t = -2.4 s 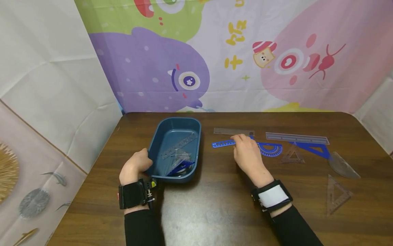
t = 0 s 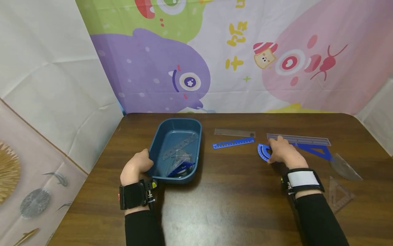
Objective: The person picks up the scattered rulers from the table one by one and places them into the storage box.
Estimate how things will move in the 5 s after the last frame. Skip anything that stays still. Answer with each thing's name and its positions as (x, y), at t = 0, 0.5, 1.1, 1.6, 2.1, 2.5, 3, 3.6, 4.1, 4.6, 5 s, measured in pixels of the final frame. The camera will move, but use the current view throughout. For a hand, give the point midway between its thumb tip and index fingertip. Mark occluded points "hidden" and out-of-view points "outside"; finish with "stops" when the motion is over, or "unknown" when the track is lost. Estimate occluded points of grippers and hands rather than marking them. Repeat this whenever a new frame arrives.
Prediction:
blue protractor: (265, 152) (264, 152) (264, 152) (264, 152) (246, 151) (219, 158) (181, 168) (180, 170) (170, 165) stops
small blue set square: (181, 169) (181, 169) (181, 169) (181, 169) (181, 169) (181, 169) (181, 169) (181, 168) (181, 167) (183, 161) (183, 160)
right hand: (262, 151) (261, 151) (261, 151) (261, 150) (244, 147) (213, 142) (190, 162) (186, 163) (189, 163) (191, 157) (191, 157)

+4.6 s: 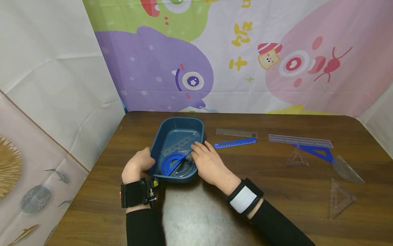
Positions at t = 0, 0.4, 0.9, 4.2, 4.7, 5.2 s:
large clear set square: (340, 198) (340, 198) (340, 198) (325, 190) (313, 178) (279, 162)
right hand: (194, 157) (193, 157) (191, 160) (326, 177) (315, 164) (277, 155)

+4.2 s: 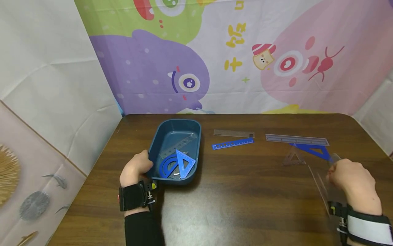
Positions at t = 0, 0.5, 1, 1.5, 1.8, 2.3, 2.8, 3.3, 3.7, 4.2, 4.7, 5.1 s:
large clear set square: (321, 188) (310, 177) (275, 161) (220, 149) (192, 152) (177, 166) (178, 168) stops
right hand: (323, 175) (311, 163) (273, 154) (224, 146) (198, 149) (179, 159) (180, 161) (183, 162) (205, 146) (267, 142) (287, 155) (285, 159)

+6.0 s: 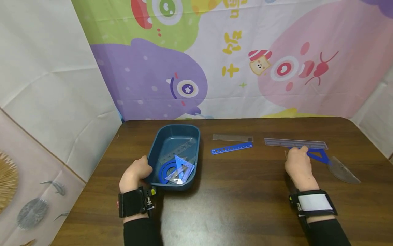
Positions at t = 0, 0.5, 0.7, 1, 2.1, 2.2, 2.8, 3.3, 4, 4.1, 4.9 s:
small clear set square: (286, 156) (279, 155) (273, 147) (254, 144) (183, 168) (179, 172) (178, 175) stops
right hand: (286, 154) (281, 153) (273, 146) (256, 145) (183, 165) (181, 167) (184, 175) (184, 177) (210, 149) (213, 148) (220, 151)

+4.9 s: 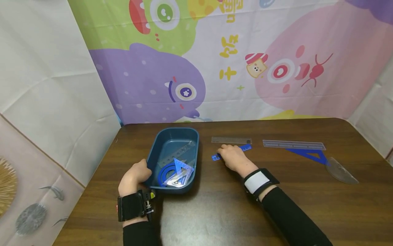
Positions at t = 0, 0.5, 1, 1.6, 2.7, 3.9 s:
blue straight ruler: (232, 152) (234, 157) (237, 160) (233, 155) (185, 156) (189, 160)
right hand: (218, 153) (220, 157) (221, 158) (218, 152) (179, 163) (179, 167)

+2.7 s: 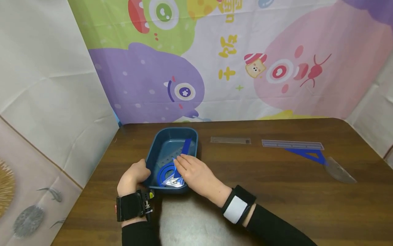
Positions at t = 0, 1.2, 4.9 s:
blue straight ruler: (184, 155) (188, 160) (187, 168)
clear protractor: (339, 171) (339, 171) (327, 168)
right hand: (177, 162) (178, 167) (325, 166)

